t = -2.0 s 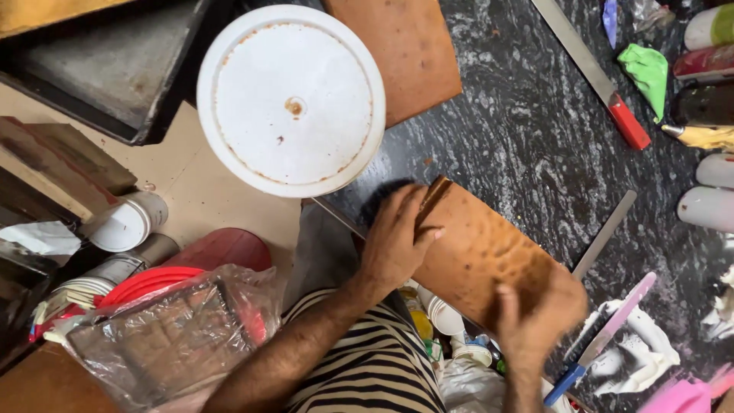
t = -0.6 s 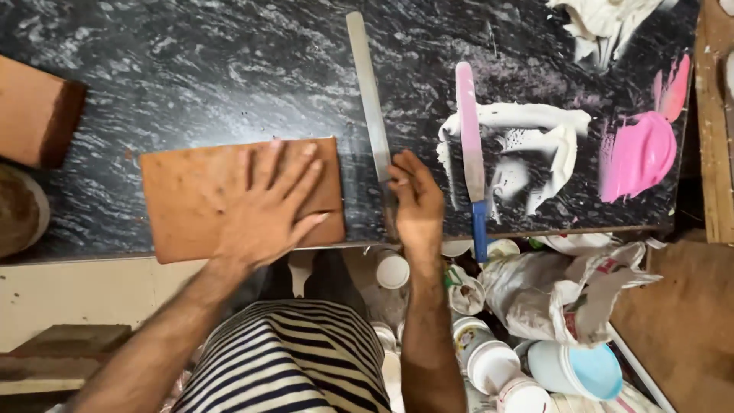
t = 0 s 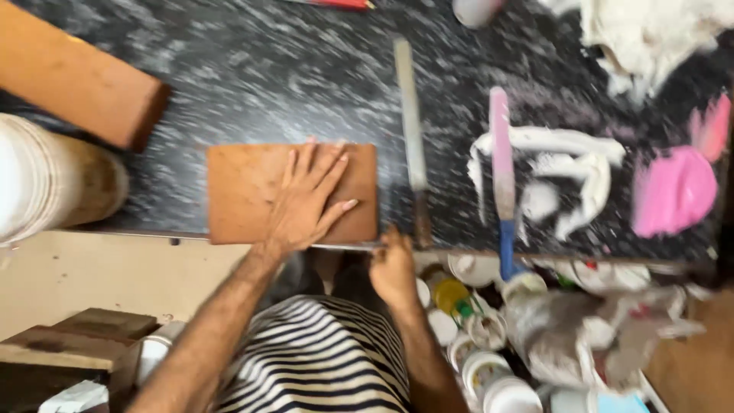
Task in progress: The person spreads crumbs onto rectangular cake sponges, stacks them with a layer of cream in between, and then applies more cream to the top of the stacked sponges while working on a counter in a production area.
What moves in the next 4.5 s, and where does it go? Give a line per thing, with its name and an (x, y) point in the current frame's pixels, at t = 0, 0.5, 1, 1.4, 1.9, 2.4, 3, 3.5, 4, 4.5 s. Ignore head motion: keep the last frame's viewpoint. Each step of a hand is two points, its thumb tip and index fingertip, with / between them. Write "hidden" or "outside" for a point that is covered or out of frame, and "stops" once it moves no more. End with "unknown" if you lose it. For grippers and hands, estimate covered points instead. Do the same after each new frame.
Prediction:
rectangular sponge cake slab: (291, 193) (306, 158) (304, 135) (307, 137) (309, 147) (304, 140) stops
blue-handled palette knife: (502, 181) (502, 181) (502, 181) (502, 181) (502, 181) (502, 181) (502, 181) (575, 205) (496, 247) (371, 142)
left hand: (346, 201)/(339, 154) (230, 194)/(212, 179) (228, 132)/(216, 104) (215, 129)/(229, 100) (236, 128)/(227, 99) (402, 167)/(375, 106) (332, 133)/(287, 86) (357, 139)/(330, 91) (430, 264)/(429, 208) (317, 236)/(294, 158)
right hand: (381, 254)/(384, 227) (359, 128)/(363, 111) (257, 121)/(274, 74) (250, 145)/(265, 92) (274, 176)/(278, 134) (412, 228)/(411, 209) (444, 241)/(464, 222) (554, 249)/(572, 224) (491, 279)/(488, 260) (357, 178)/(356, 147)

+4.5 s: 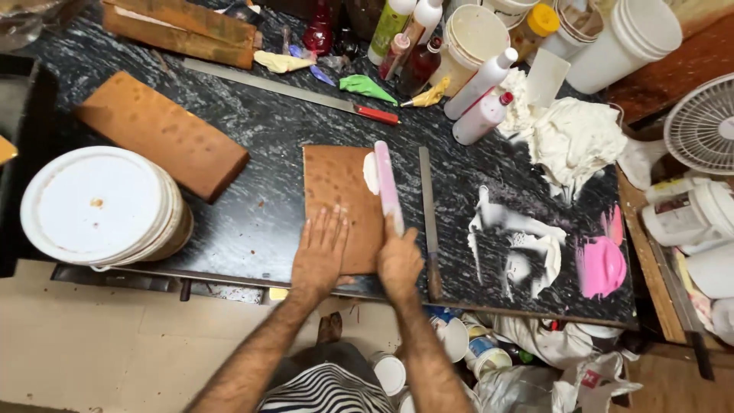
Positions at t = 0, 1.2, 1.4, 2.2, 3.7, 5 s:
blue-handled palette knife: (392, 212) (398, 283) (380, 325) (396, 183) (394, 217) (392, 287)
left hand: (351, 285)/(343, 217) (345, 276)/(339, 220) stops
right hand: (389, 237)/(388, 214) (388, 323)/(393, 293) (382, 367)/(381, 333) (414, 213)/(401, 190) (402, 250)/(400, 229) (405, 336)/(403, 305)

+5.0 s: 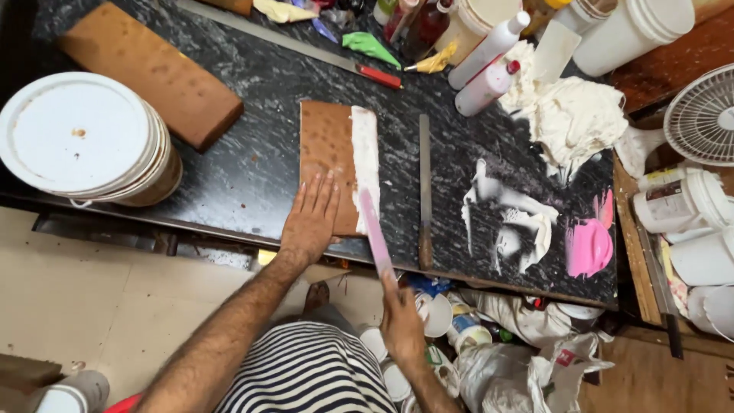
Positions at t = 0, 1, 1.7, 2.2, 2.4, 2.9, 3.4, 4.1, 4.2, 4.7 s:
blue-handled palette knife: (383, 262) (449, 195) (455, 211) (455, 211) (455, 211) (455, 211) hidden hidden hidden hidden
white lidded bucket: (89, 140) (89, 140) (89, 140) (137, 190) (185, 106) outside (95, 103) hidden hidden hidden
left hand: (338, 245)/(335, 187) (331, 253)/(328, 193) (19, 202)/outside (98, 205)/(52, 172) (121, 159)/(88, 103) (115, 246)/(113, 228) outside outside outside outside
right hand: (393, 309)/(393, 279) (452, 230)/(455, 201) (379, 216)/(381, 193) (160, 173)/(179, 147) (236, 116)/(268, 95) (276, 4)/outside (167, 262)/(165, 260) (194, 388)/(189, 371) (210, 394)/(205, 380) outside

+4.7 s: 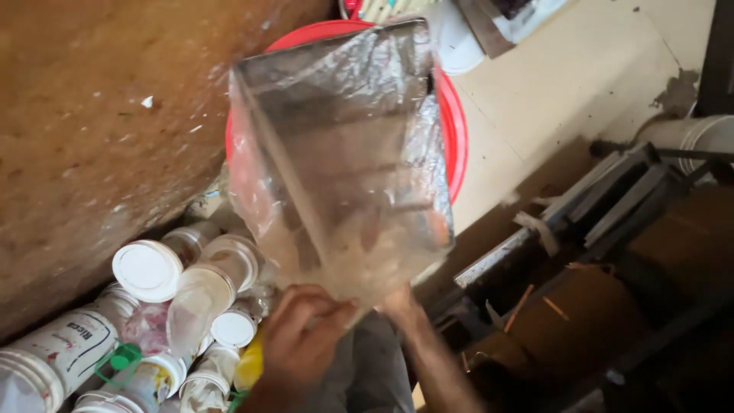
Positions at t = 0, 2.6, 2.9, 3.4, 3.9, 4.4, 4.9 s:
clear plastic bag: (342, 166) hidden (311, 172) (308, 168) (302, 197) outside hidden
long sponge cake strip: hidden hidden (397, 140) (408, 129) (369, 316) outside outside
right hand: (364, 274)/(359, 263) (446, 232)/(446, 212) (445, 266)/(441, 246) (402, 249)/(396, 233) (393, 327)/(379, 304) outside outside

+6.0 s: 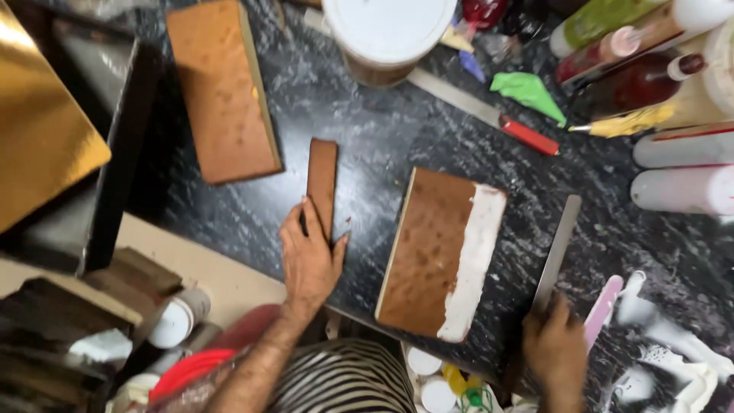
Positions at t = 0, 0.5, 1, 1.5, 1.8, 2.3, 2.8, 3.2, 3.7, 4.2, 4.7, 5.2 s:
wooden-handled long knife: (545, 289) (564, 333) (331, 230) (336, 226) (335, 221) (334, 226) (331, 233) (329, 243) (330, 240) (324, 223) (325, 215) (325, 215)
long sponge cake strip: (320, 212) (332, 211) (331, 205) (331, 202) (329, 203) (328, 211) (326, 215) (326, 216) (328, 212) (313, 180) (299, 183) (298, 180)
thin sponge cake slice: hidden hidden hidden hidden hidden hidden (321, 237) (321, 237) (321, 237) (321, 237) (338, 244) (389, 375)
left hand: (345, 237)/(304, 196) (338, 186)/(335, 152) (340, 172)/(345, 146) (338, 171)/(343, 144) (336, 170)/(340, 144) (337, 170)/(343, 149) (336, 177)/(339, 168) (328, 202)/(332, 179) (328, 202)/(330, 180) (317, 189)/(309, 147) (296, 206)/(299, 182) (368, 320)/(388, 255)
right hand: (525, 313)/(559, 286) (464, 401)/(480, 388) (311, 302)/(325, 303) (312, 302)/(329, 301) (312, 295)/(329, 295) (310, 293)/(327, 295) (309, 296)/(326, 298) (304, 314)/(322, 316) (304, 311)/(319, 315) (293, 309)/(322, 291) (332, 273)/(348, 269) (421, 325)/(442, 295)

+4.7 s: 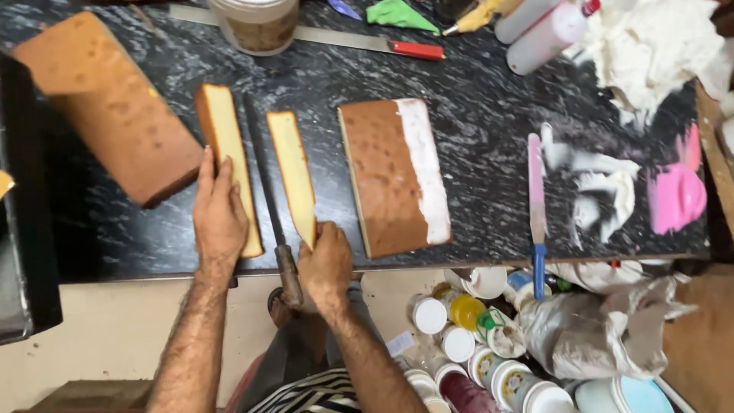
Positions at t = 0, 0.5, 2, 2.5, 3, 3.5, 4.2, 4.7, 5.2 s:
thin sponge cake slice: (294, 178) (393, 205) (450, 139) (450, 136) (458, 131) (457, 139) (460, 158) (459, 158) (446, 182)
left hand: (237, 188)/(229, 160) (357, 246)/(346, 175) (414, 118)/(413, 97) (418, 123)/(409, 110) (435, 180)/(427, 153) (468, 243)/(439, 176) (439, 272)/(442, 215) (433, 272)/(398, 203) (371, 192)/(343, 165)
right hand: (304, 241)/(317, 229) (402, 187)/(406, 150) (424, 109)/(419, 96) (425, 112)/(422, 102) (439, 164)/(434, 148) (488, 209)/(484, 195) (449, 257)/(442, 233) (428, 209)/(441, 170) (390, 151)/(415, 102)

